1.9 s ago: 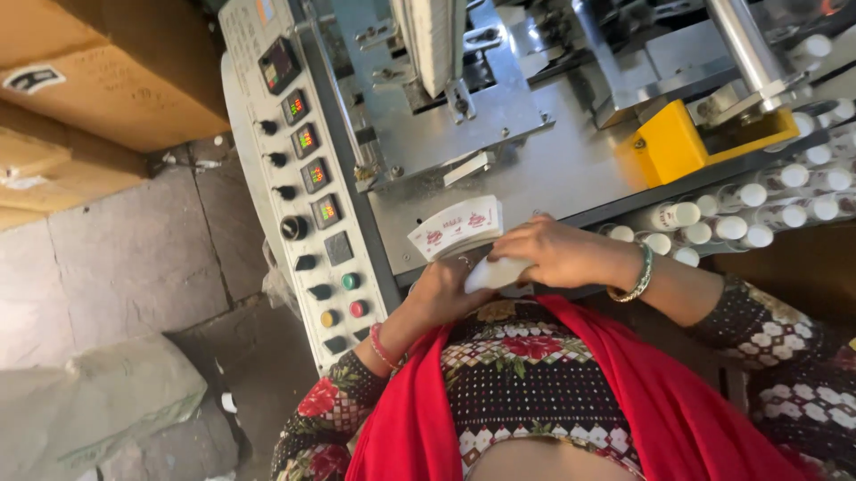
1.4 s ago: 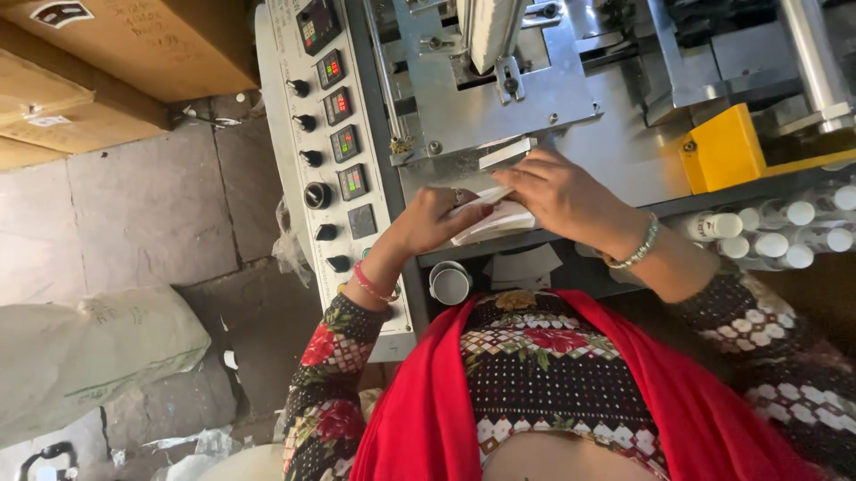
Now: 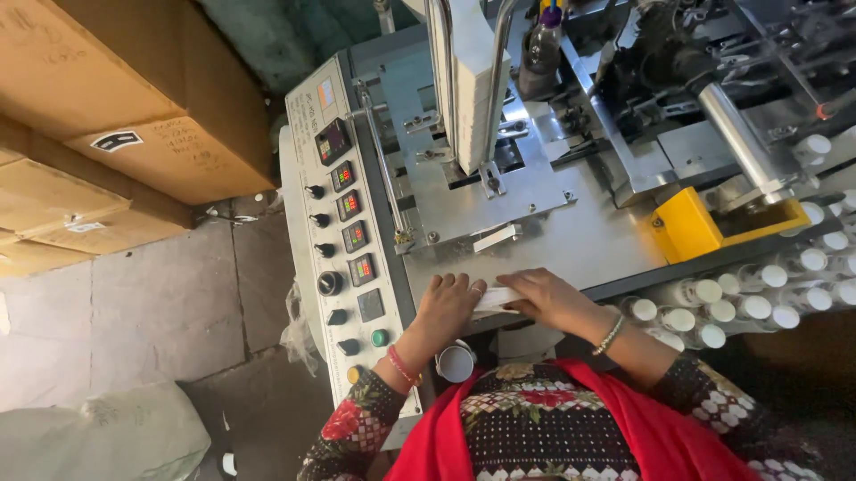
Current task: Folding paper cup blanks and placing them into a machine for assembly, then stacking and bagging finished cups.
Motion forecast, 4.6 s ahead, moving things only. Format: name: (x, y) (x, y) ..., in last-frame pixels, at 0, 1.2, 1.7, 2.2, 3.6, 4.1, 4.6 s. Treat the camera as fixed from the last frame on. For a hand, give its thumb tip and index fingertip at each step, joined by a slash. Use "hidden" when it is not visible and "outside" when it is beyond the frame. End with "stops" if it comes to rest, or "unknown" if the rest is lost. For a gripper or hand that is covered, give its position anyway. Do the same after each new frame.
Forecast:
stack of printed cup blanks: (495, 298) (456, 84) hidden hidden hidden hidden hidden
left hand: (468, 297)/(476, 283) (407, 254)/(408, 248) (396, 300)/(395, 298) (530, 334)/(524, 330) (816, 248)/(808, 246) (844, 220)/(821, 222) (837, 202)/(819, 185)
right hand: (509, 310)/(497, 271) (520, 147)/(529, 127) (405, 45)/(399, 48) (799, 432)/(791, 395) outside unknown

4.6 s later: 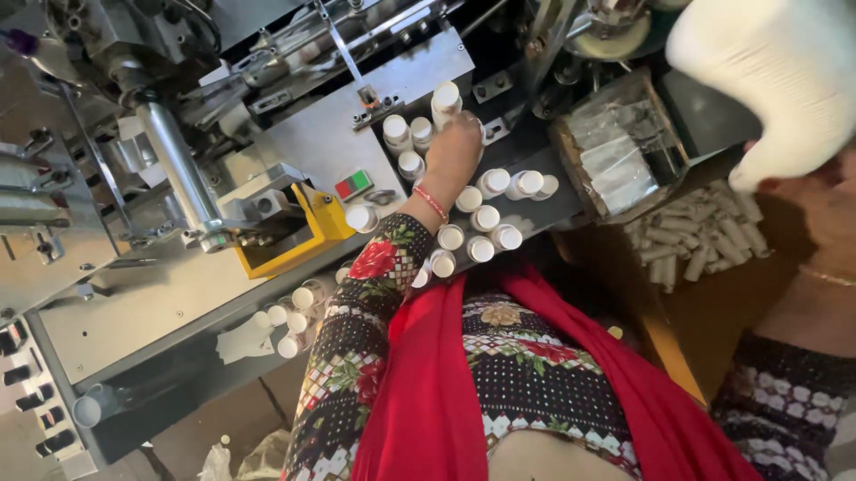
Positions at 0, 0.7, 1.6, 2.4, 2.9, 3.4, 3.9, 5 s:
loose pile of printed cup blanks: (246, 339) (246, 339) (246, 339) (246, 339) (246, 339) (235, 310) (262, 302) (175, 325)
tall stack of paper cups: (769, 87) (524, 139) (614, 147) (515, 157) hidden hidden hidden hidden
left hand: (487, 148)/(470, 131) (466, 168)/(454, 148) (425, 245)/(417, 227) (323, 378)/(309, 367) (203, 434)/(195, 431) (155, 448)/(152, 444) (155, 446)/(153, 438) (155, 432)/(156, 429)
right hand: (806, 190)/(812, 161) (540, 157)/(542, 114) (579, 173)/(597, 135) (501, 186)/(500, 160) (568, 219)/(568, 214) (245, 324)/(245, 307) (271, 308)/(265, 294) (182, 322)/(186, 308)

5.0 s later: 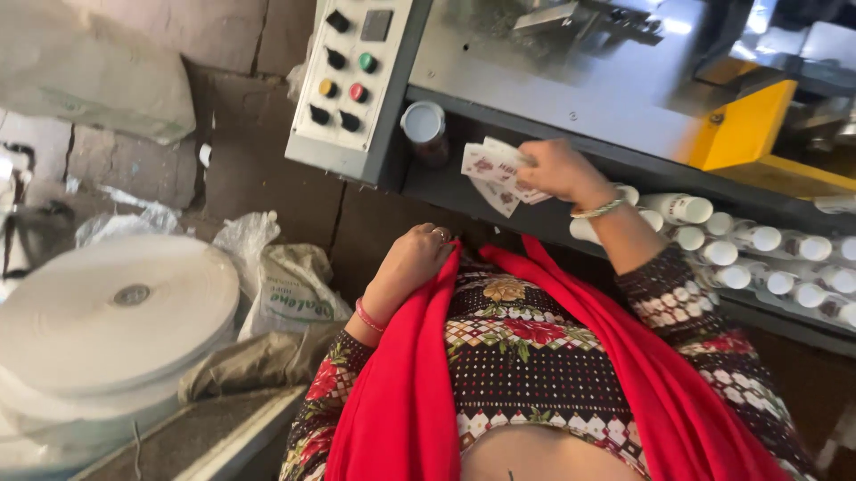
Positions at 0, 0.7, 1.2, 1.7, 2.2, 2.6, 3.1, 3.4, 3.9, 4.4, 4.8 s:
loose pile of printed cup blanks: (506, 167) (567, 108) (577, 109) (540, 107) (594, 106) (594, 106) (594, 106) (594, 106) (572, 107) (596, 81) (596, 81)
thin bunch of printed cup blanks: hidden hidden hidden hidden (479, 119) (459, 174) (478, 182) (479, 124) (466, 119) (458, 90) (458, 90)
left hand: (451, 244)/(445, 241) (450, 190)/(449, 179) (453, 151)/(455, 148) (499, 125)/(503, 141) (480, 159)/(485, 163) (461, 219)/(461, 199) (462, 199)/(467, 188) (470, 152)/(474, 158) (449, 102)/(449, 100) (463, 193)/(476, 187) (472, 208)/(481, 189)
right hand: (522, 172)/(525, 161) (564, 141)/(581, 128) (575, 142)/(594, 141) (551, 138)/(564, 131) (498, 171)/(506, 155) (488, 201)/(488, 188) (500, 208)/(498, 195) (522, 153)/(510, 119) (568, 145)/(585, 128) (498, 198)/(499, 169) (503, 188)/(486, 174)

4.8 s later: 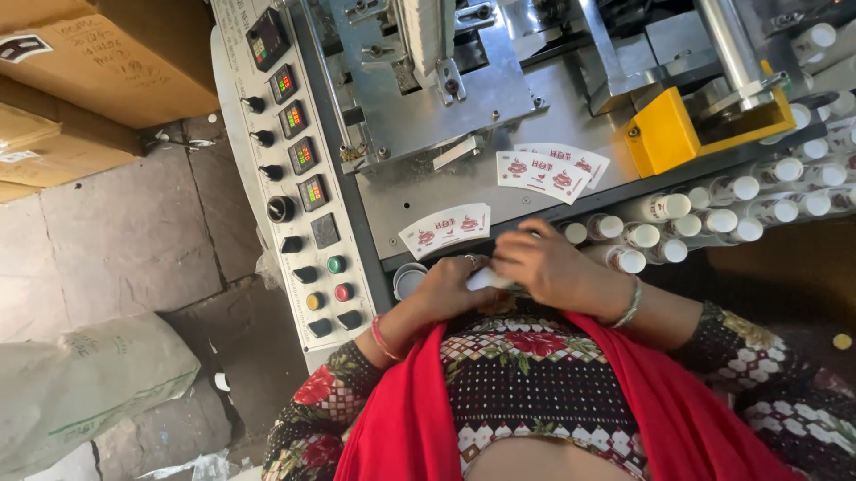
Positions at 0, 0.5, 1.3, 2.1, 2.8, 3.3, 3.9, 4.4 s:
loose pile of printed cup blanks: (550, 171) (550, 171) (544, 173) (509, 231) (482, 272) (464, 227) (460, 221) (454, 217)
thin bunch of printed cup blanks: (488, 278) (478, 246) (467, 219) (449, 224) (449, 224) hidden hidden hidden
left hand: (499, 297)/(495, 274) (476, 264)/(480, 244) (448, 246)/(430, 211) (503, 253)/(503, 253) (499, 294)/(490, 268) (464, 249)/(460, 232) (444, 240)/(442, 221) (455, 235)/(452, 208)
right hand: (518, 271)/(498, 267) (518, 248)/(483, 222) (546, 200)/(557, 189) (532, 252)/(538, 244) (505, 270)/(490, 260) (499, 232)/(471, 213) (484, 224)/(472, 210) (466, 249)/(443, 180)

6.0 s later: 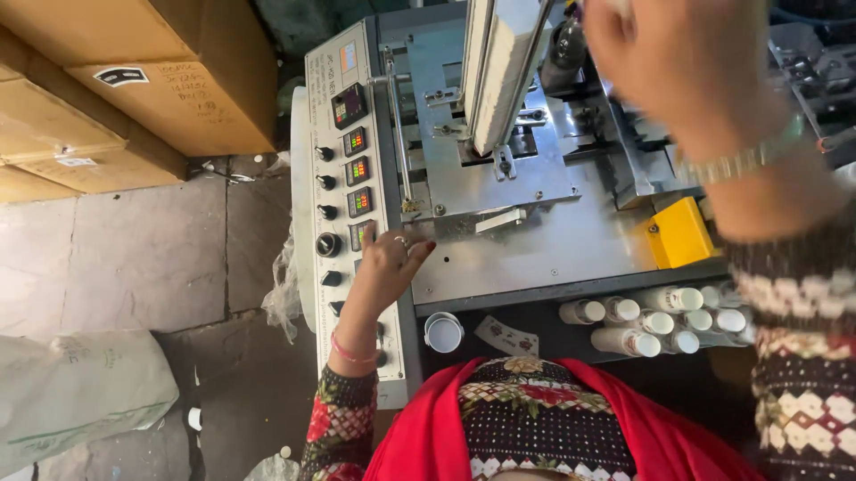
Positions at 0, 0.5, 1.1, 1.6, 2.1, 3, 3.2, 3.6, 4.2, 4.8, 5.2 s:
long stack of paper cups: hidden hidden hidden hidden outside outside (762, 314) (739, 362) (686, 388) (612, 413) (610, 442)
left hand: (429, 244)/(423, 237) (435, 256)/(431, 257) (658, 350)/(646, 341) (743, 427)/(729, 419) (783, 400)/(769, 395) (770, 341)/(773, 346) (667, 333)/(712, 322) (665, 418)/(642, 391) (554, 409)/(543, 369) (478, 368)/(470, 360) (559, 429)/(551, 397)

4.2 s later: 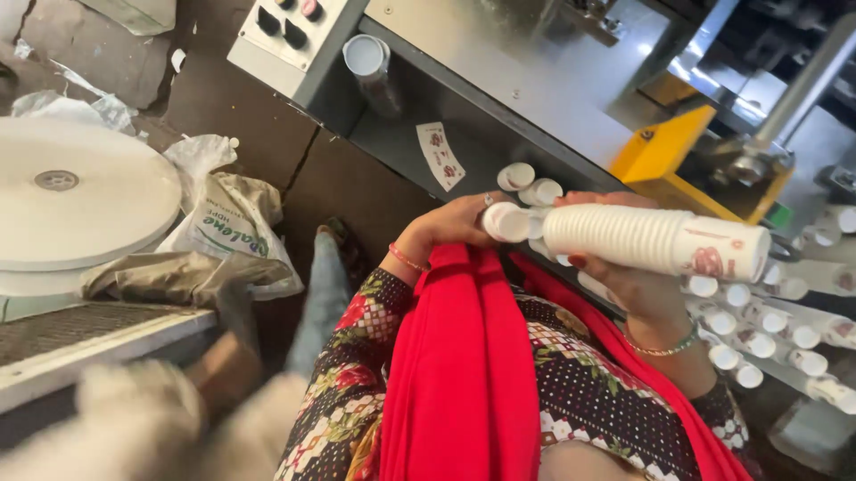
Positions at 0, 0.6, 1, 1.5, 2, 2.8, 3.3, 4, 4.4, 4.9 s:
long stack of paper cups: (649, 240) (554, 237) (535, 235) (540, 253) (671, 310) stops
left hand: (499, 245)/(516, 210) (458, 194)/(457, 183) (490, 255)/(506, 225) (469, 252)/(469, 237) (486, 231)/(474, 230) (623, 411)/(622, 403) (557, 410)/(567, 399) (562, 391)/(559, 381) (595, 386)/(586, 380) (580, 402)/(575, 398)
right hand: (573, 262)/(603, 204) (519, 259)/(537, 216) (507, 257)/(518, 212) (608, 339)/(621, 322) outside (660, 452)/(649, 447) (708, 378)/(705, 379) (717, 361)/(713, 361) (714, 364)/(713, 363) (749, 316)/(767, 305)

